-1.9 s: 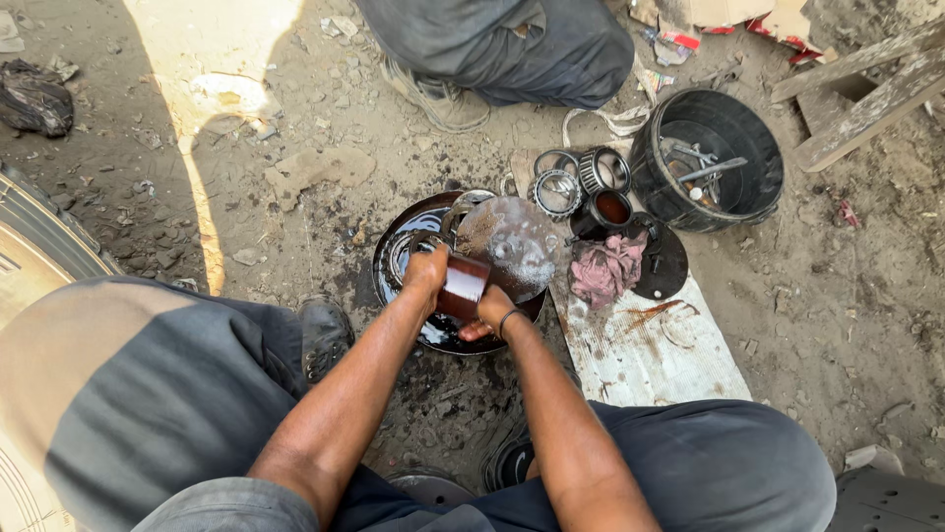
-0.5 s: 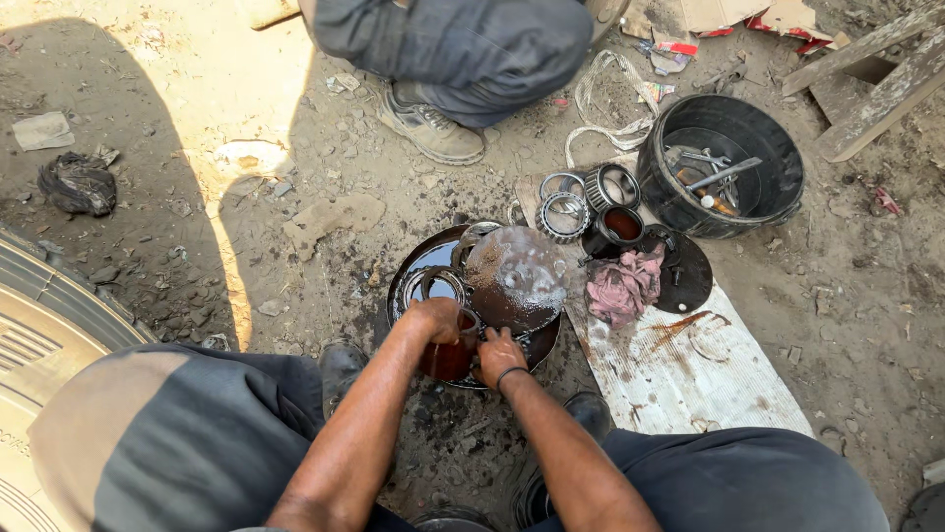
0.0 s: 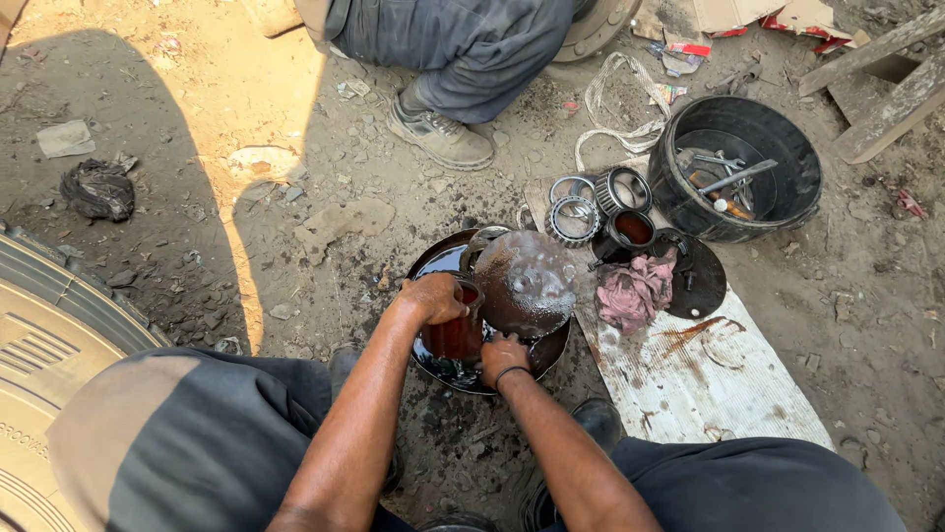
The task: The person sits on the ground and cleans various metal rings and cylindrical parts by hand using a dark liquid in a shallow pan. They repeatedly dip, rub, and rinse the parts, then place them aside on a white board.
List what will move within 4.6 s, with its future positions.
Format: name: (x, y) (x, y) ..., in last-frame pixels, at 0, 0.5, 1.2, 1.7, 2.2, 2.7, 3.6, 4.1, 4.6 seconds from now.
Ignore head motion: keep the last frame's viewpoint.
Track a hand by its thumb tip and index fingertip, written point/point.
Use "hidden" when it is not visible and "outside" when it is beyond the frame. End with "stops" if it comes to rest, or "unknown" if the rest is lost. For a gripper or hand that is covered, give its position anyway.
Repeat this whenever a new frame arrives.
reddish-brown metal sleeve: (453, 324) (454, 322) (480, 313) (493, 309) (486, 291) (499, 292) (475, 322) (483, 284) (484, 290)
dark gray wet rag: hidden (479, 359) (502, 285) (477, 252) (475, 272) (530, 269) (543, 333) (525, 325) (507, 347)
left hand: (464, 313)/(459, 301) (458, 300)/(457, 297) (476, 279)/(466, 289) (480, 267)/(479, 262) (480, 258)/(482, 262) (470, 240)/(477, 253) (520, 300)/(504, 296) (461, 246)/(461, 230) (469, 268)/(476, 240)
right hand: (482, 375)/(490, 354) (476, 376)/(475, 353) (500, 268)/(499, 249) (478, 255)/(489, 233) (465, 270)/(485, 257) (532, 240)/(527, 245) (511, 296)/(510, 282) (522, 281)/(513, 266) (491, 304)/(489, 286)

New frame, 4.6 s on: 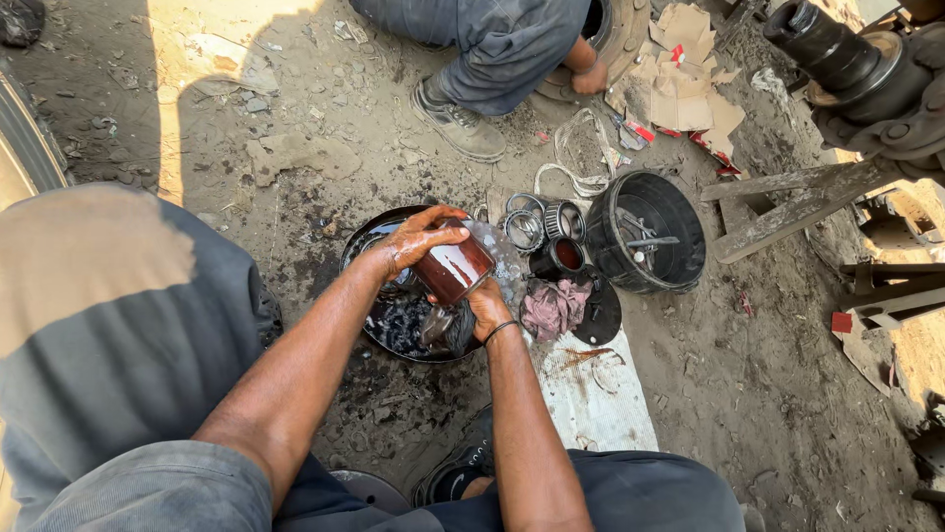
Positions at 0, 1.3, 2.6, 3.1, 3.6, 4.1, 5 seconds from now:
reddish-brown metal sleeve: (453, 263) (458, 258) (446, 285) (416, 266) (418, 267) stops
dark gray wet rag: (450, 324) (476, 299) hidden (403, 328) (407, 334) (412, 335) (403, 349)
left hand: (462, 235)/(464, 215) (463, 212)/(460, 232) (459, 248)/(449, 261) (407, 228)/(402, 243) stops
right hand: (451, 279)/(449, 264) (487, 260)/(488, 240) (454, 291)/(454, 284) (394, 359)/(417, 339) (394, 364)/(419, 324) (406, 355)/(431, 334) (399, 364)/(398, 343)

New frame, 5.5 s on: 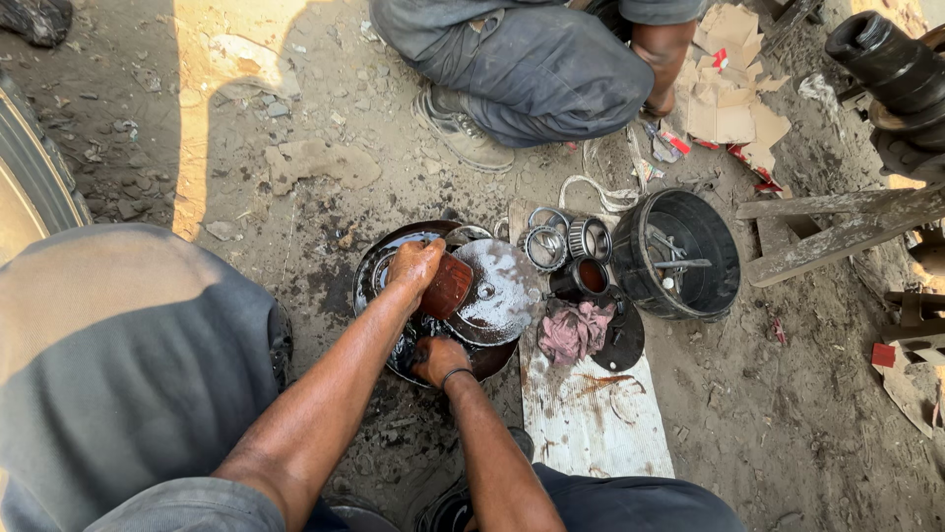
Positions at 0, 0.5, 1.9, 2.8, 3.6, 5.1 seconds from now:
reddish-brown metal sleeve: (444, 285) (447, 275) (458, 267) (479, 269) (489, 277) (499, 264)
dark gray wet rag: (419, 352) (438, 350) (457, 241) (512, 269) (526, 243) (542, 253)
left hand: (443, 241)/(435, 262) (437, 234)/(428, 258) (447, 227)/(446, 241) (473, 194)/(469, 239) (483, 229)/(501, 248) (487, 220)/(509, 235)
right hand: (411, 371)/(416, 342) (443, 339)/(440, 342) (455, 231)/(483, 220) (519, 237)/(501, 234) (547, 226)/(534, 224) (519, 248)/(531, 234)

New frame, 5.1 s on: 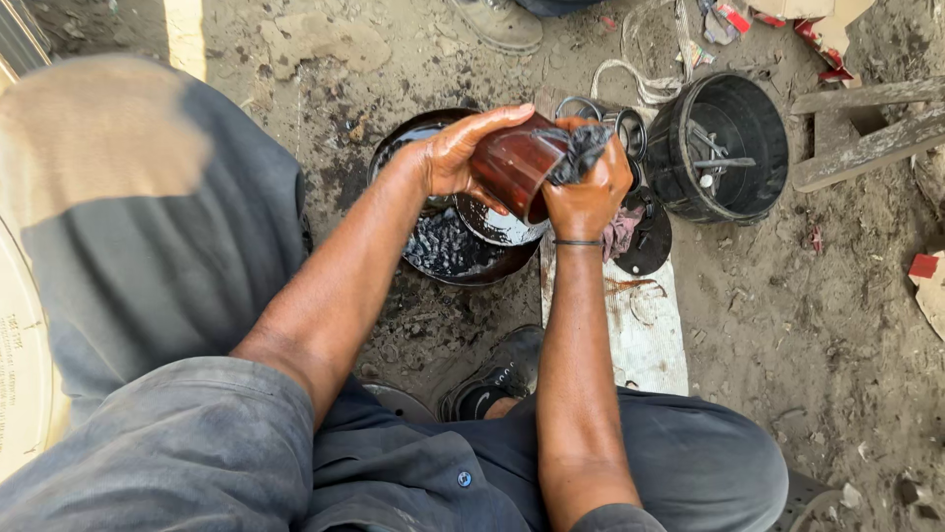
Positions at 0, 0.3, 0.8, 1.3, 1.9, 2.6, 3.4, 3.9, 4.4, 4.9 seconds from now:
reddish-brown metal sleeve: (523, 166) (542, 161) (513, 135) (454, 123) (479, 165) (485, 177) (466, 178) (468, 195) (487, 184) (715, 196)
dark gray wet rag: (582, 151) (611, 148) (509, 223) (522, 102) hidden hidden (458, 239) (479, 268) stops
left hand: (514, 107)/(535, 132) (545, 124)/(533, 106) (523, 128)/(509, 72) (402, 88)/(453, 106) (465, 113)/(483, 128) (504, 141)/(491, 137) (498, 167)/(466, 116) (483, 231)/(495, 147) (516, 224)/(526, 129) (439, 255)/(418, 241)
right hand: (548, 147)/(565, 130) (580, 139)/(580, 125) (529, 160)/(514, 166) (597, 106)/(573, 85) (466, 167)/(466, 148) (483, 168)/(466, 161) (452, 235)/(463, 229) (505, 194)/(487, 203) (523, 201)/(516, 198) (737, 235)/(737, 234)

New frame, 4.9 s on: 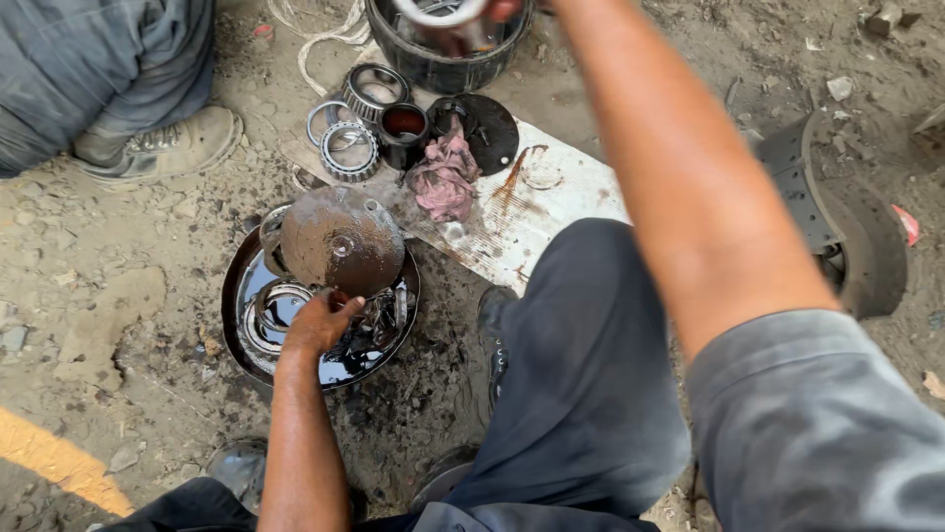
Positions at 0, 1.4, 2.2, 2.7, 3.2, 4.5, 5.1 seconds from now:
reddish-brown metal sleeve: (440, 7) (550, 144) stops
dark gray wet rag: (376, 316) (342, 313) (334, 330) (318, 349) (354, 299) (361, 288) (326, 264)
flat round metal plate: (343, 242) (343, 242) (289, 250) (172, 316) (165, 295) (187, 278) (199, 267)
left hand: (361, 299)/(343, 304) (350, 324)/(329, 306) (345, 308)/(342, 313) (177, 252)/(213, 242) (166, 286)/(145, 276) (191, 273)/(180, 265) (195, 267)/(199, 260)
right hand: (499, 5)/(502, 1) (566, 88)/(574, 99) (338, 180)/(355, 165) (218, 277)/(210, 273) (348, 312)/(361, 283) (361, 318)/(368, 284) (315, 261)/(308, 252)

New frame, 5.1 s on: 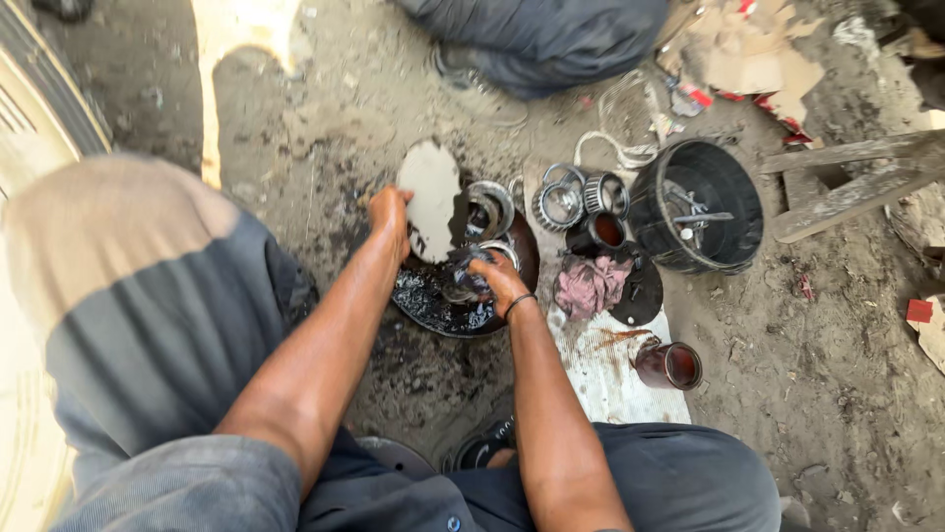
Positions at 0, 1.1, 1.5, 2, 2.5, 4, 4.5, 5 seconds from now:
dark gray wet rag: (467, 275) (478, 213) (538, 207) (485, 209) (478, 214) (508, 207) (508, 259) (521, 232)
flat round metal plate: (431, 201) (488, 227) (492, 236) (486, 247) (499, 214) (462, 255) (473, 228) (457, 235)
left hand: (407, 195)/(411, 194) (459, 225)/(467, 214) (471, 227)/(474, 206) (459, 233)/(462, 221) (458, 206)/(464, 202) (468, 227)/(467, 209) (462, 193)/(466, 187) (427, 206)/(411, 191)
right hand: (468, 267)/(467, 257) (472, 220)/(489, 207) (528, 202)/(540, 187) (477, 211)/(486, 198) (469, 220)/(480, 206) (497, 209)/(512, 196) (527, 240)/(529, 242) (513, 226)/(525, 210)

